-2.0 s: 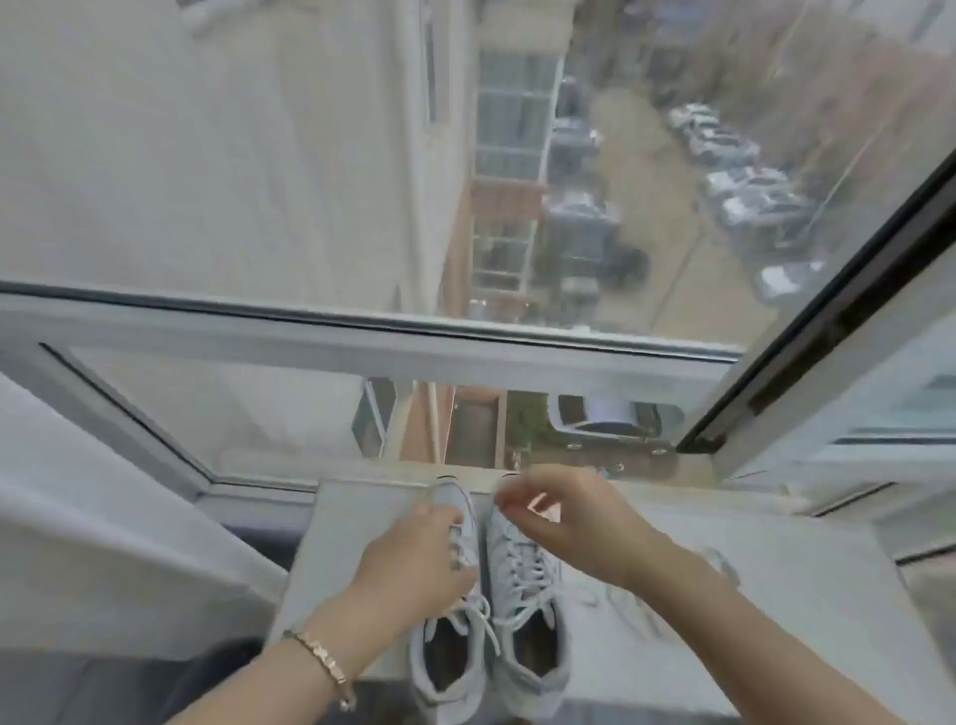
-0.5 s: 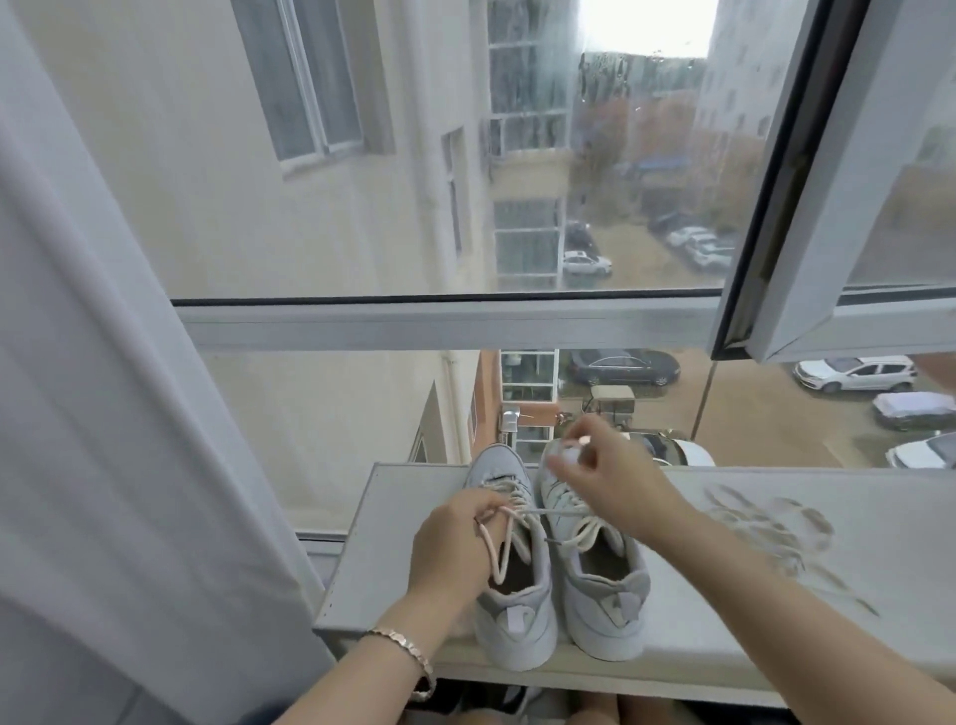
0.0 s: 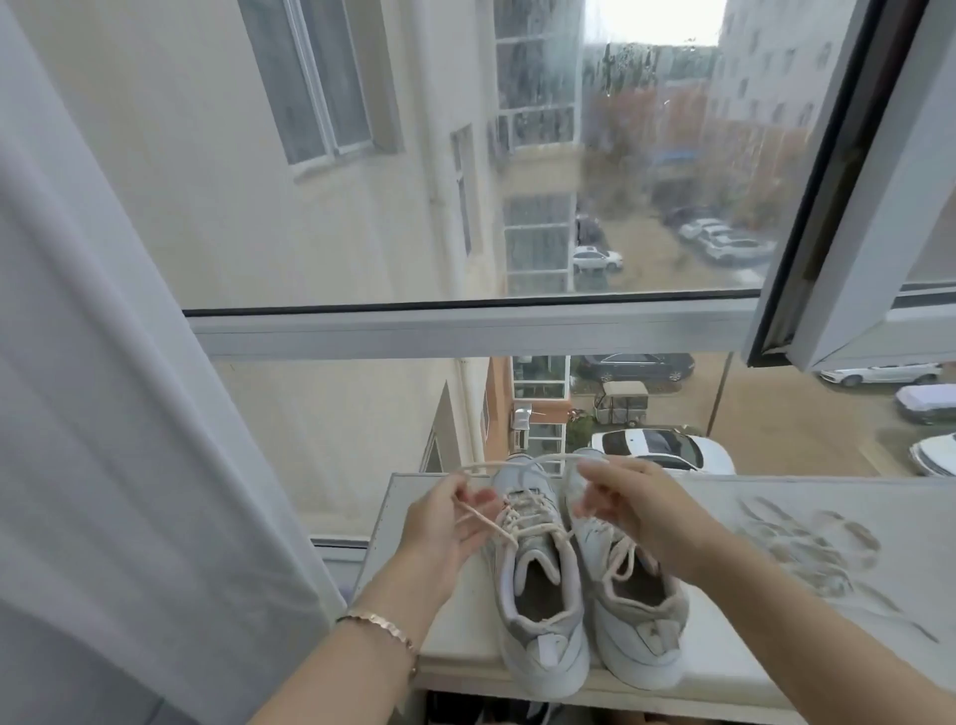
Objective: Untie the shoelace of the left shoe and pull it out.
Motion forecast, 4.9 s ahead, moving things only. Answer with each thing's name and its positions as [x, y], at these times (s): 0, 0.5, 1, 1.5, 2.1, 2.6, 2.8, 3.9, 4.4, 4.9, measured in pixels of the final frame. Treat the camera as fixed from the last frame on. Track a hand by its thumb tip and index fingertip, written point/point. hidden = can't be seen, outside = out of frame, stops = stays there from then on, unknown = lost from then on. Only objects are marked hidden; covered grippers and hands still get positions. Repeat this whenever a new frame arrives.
off-white shoelace: [526, 508] [544, 530] [535, 525] [545, 513] [550, 507] [530, 523] [521, 535] [537, 507] [516, 522] [513, 527]
left hand: [475, 485]/[472, 498] [521, 516]/[486, 473] [577, 553]/[514, 501] [565, 556]/[527, 506] [555, 562]/[523, 507] [541, 563]/[526, 534] [533, 567]/[527, 544] [526, 556]/[526, 556] [526, 553]/[529, 546] [530, 554]/[531, 550]
right hand: [570, 465]/[593, 497] [571, 474]/[568, 466] [556, 517]/[568, 545] [548, 449]/[558, 444] [605, 417]/[639, 459] [534, 501]/[515, 494] [508, 518]/[525, 516] [530, 449]/[560, 481] [510, 530]/[493, 505] [511, 526]/[501, 530]

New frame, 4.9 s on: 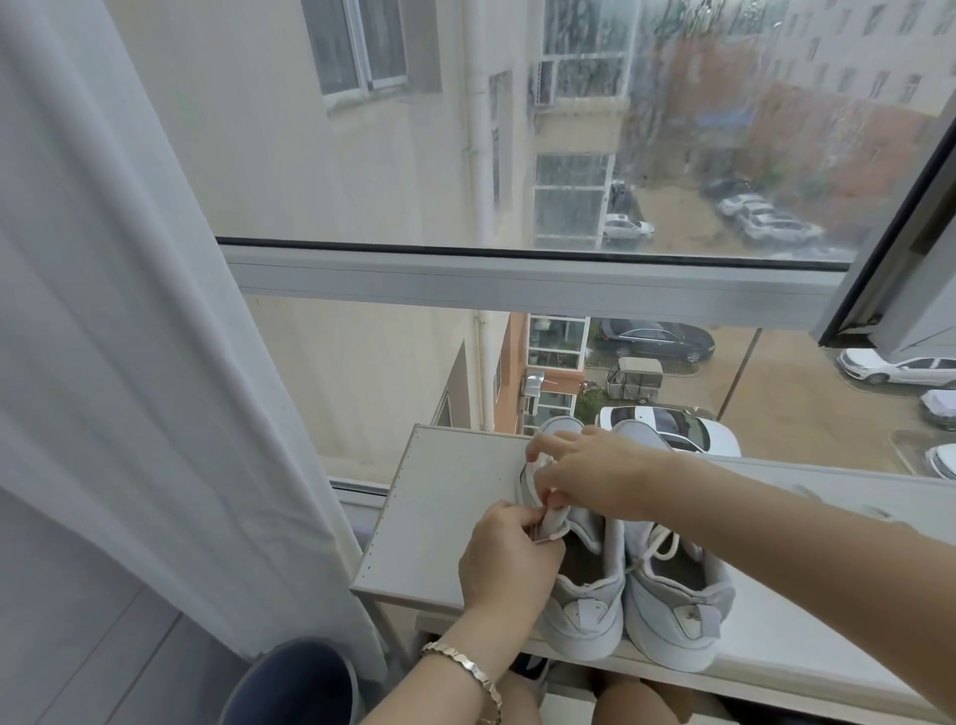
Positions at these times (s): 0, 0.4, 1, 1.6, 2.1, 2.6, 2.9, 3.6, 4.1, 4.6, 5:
off-white shoelace: [542, 490] [583, 473] [558, 490] [559, 501] [581, 495] [579, 493] [575, 512] [585, 489] [570, 504] [582, 488] [573, 483]
left hand: [559, 519]/[560, 515] [556, 519]/[557, 524] [541, 526]/[540, 530] [539, 526]/[535, 487] [542, 521]/[539, 490] stops
right hand: [541, 489]/[528, 492] [602, 346]/[601, 371] [540, 484]/[542, 475] [542, 483]/[533, 480] [579, 447]/[582, 459] [607, 414]/[609, 444] [538, 489]/[531, 494] [654, 398]/[644, 417] [545, 480]/[548, 486] [619, 420]/[655, 445] [584, 496]/[604, 517]

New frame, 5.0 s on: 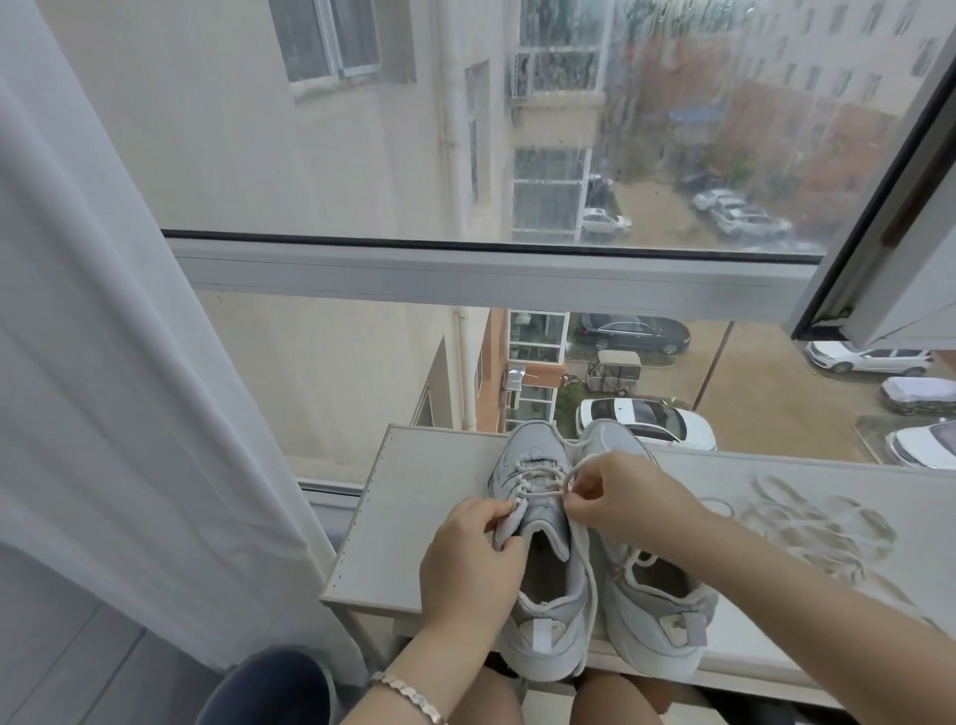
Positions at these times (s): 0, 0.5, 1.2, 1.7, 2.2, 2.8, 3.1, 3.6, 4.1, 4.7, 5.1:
white sneaker: [541, 547] [534, 553] [514, 537] [514, 546] [509, 545] [507, 544] [513, 541] [490, 541] [497, 541] [501, 538] [492, 542]
off-white shoelace: [550, 483] [549, 493] [544, 470] [547, 486] [548, 493] [544, 482] [549, 470] [521, 478] [520, 485] [531, 477] [520, 481]
left hand: [519, 525]/[519, 495] [507, 522]/[510, 493] [482, 507]/[503, 484] [478, 516]/[503, 492] [483, 514]/[500, 492] [476, 514]/[493, 494] [483, 515]/[497, 494] [455, 510]/[472, 483] [526, 534]/[502, 549] [520, 522]/[498, 557] [521, 523]/[504, 547]
right hand: [560, 496]/[581, 517] [540, 494]/[559, 500] [541, 458]/[555, 462] [538, 447]/[547, 444] [548, 436]/[542, 437] [557, 401]/[592, 418] [578, 373]/[601, 410] [527, 496]/[519, 495] [529, 483]/[519, 500] [582, 432]/[591, 448] [571, 499]/[555, 492]

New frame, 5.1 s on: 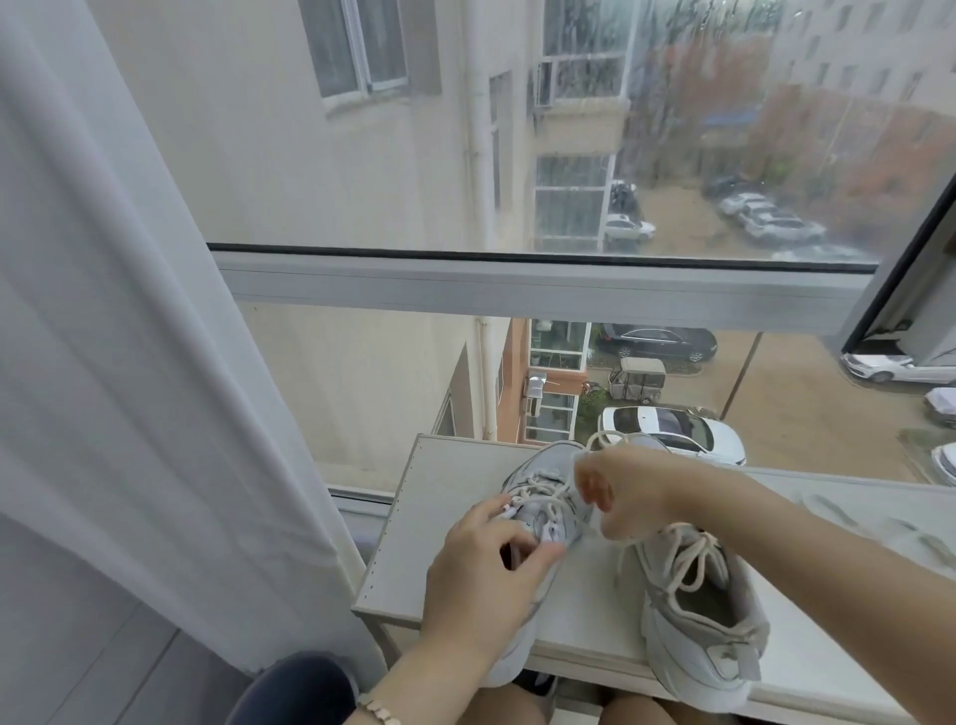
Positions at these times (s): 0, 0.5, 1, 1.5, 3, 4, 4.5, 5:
white sneaker: [526, 559] [525, 562] [523, 562] [522, 562] [537, 567] [540, 573] [532, 574] [528, 572]
off-white shoelace: [553, 496] [563, 515] [559, 521] [557, 524] [552, 505] [560, 516] stops
left hand: [556, 540]/[538, 565] [496, 530]/[526, 499] [502, 533]/[521, 504] [498, 526]/[523, 516] [505, 528]/[526, 529] [575, 519]/[549, 519] [508, 469]/[508, 505] [547, 528]/[548, 512]
right hand: [606, 516]/[590, 509] [519, 494]/[511, 495] [528, 504]/[531, 508] [520, 493]/[510, 485] [593, 412]/[605, 423] [548, 491]/[534, 488] [551, 493]/[542, 490] [552, 477]/[543, 478]

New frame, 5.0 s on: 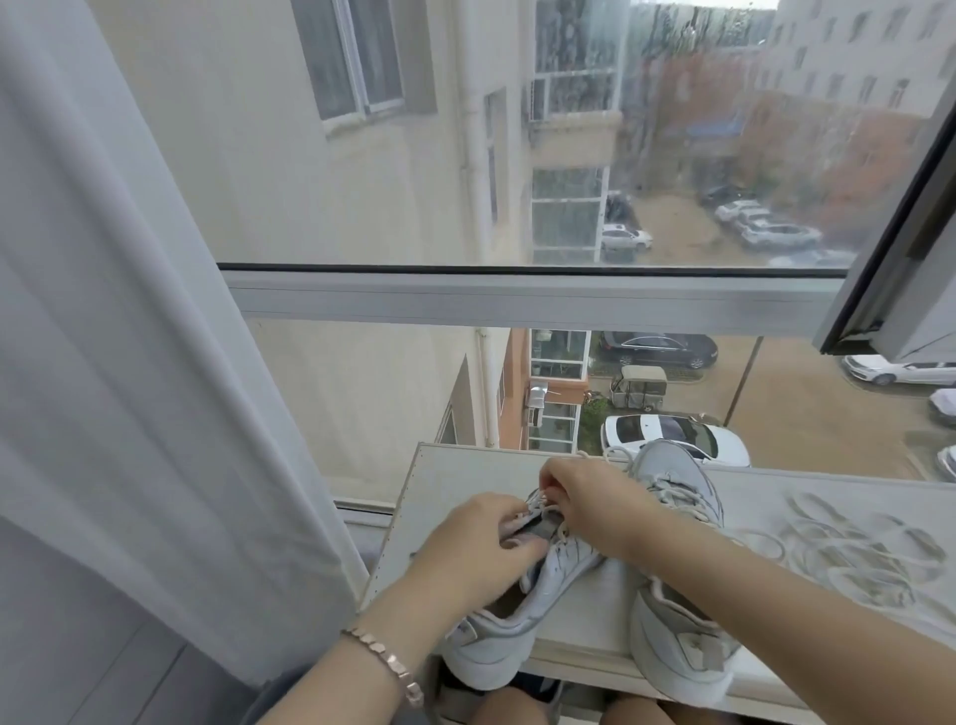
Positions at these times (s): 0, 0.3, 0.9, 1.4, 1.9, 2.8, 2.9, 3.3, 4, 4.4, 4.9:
white sneaker: [526, 571] [530, 567] [532, 566] [537, 564] [540, 564] [539, 567] [539, 567] [538, 567] [527, 551] [505, 538] [484, 529]
off-white shoelace: [550, 516] [561, 505] [559, 522] [564, 494] [568, 492] [562, 509] [560, 508] [564, 513] [576, 505] [558, 502] [539, 498]
left hand: [544, 528]/[545, 512] [519, 502]/[513, 554] [523, 501]/[524, 487] [513, 499]/[514, 512] [500, 504]/[507, 516] [505, 503]/[510, 507] [504, 504]/[509, 508] [506, 502]/[509, 493] [499, 491]/[499, 503] [477, 478]/[472, 493] [485, 478]/[498, 460]
right hand: [548, 479]/[539, 481] [576, 453]/[566, 466] [530, 497]/[526, 494] [577, 451]/[566, 460] [631, 405]/[621, 408] [576, 528]/[606, 553] [566, 517]/[585, 537] [549, 507]/[579, 531] [575, 493]/[580, 485] [566, 481]/[573, 468] [553, 471]/[551, 472]

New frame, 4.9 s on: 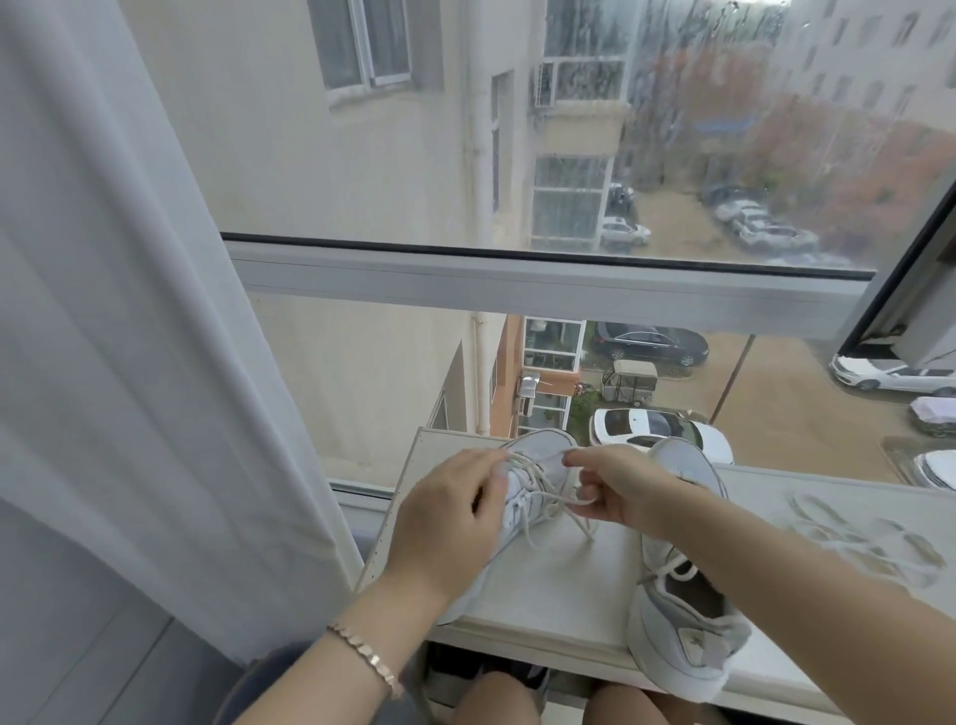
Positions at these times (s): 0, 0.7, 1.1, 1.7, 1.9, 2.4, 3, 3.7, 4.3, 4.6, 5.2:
white sneaker: [490, 520] [494, 525] [496, 522] [499, 519] [501, 518] [499, 518] [511, 514] [517, 547] [535, 549] stops
off-white shoelace: [544, 490] [543, 520] [541, 502] [546, 509] [557, 504] [536, 495] [555, 489] [542, 490] [556, 492] [558, 501] [580, 502]
left hand: [493, 468]/[507, 450] [536, 542]/[523, 536] [532, 536]/[520, 539] [529, 531]/[518, 543] [527, 533]/[517, 544] [523, 532]/[513, 545] [541, 520]/[533, 527] [516, 480]/[519, 465] [512, 465]/[509, 475] [515, 467]/[510, 478] [515, 493]/[545, 472]
right hand: [559, 464]/[557, 464] [553, 512]/[533, 489] [543, 530]/[534, 520] [586, 477]/[572, 489] [698, 429]/[680, 439] [539, 503]/[534, 488] [587, 472]/[587, 482] [527, 473]/[543, 479] [556, 491]/[553, 495] [551, 490]/[580, 487] [599, 427]/[625, 458]

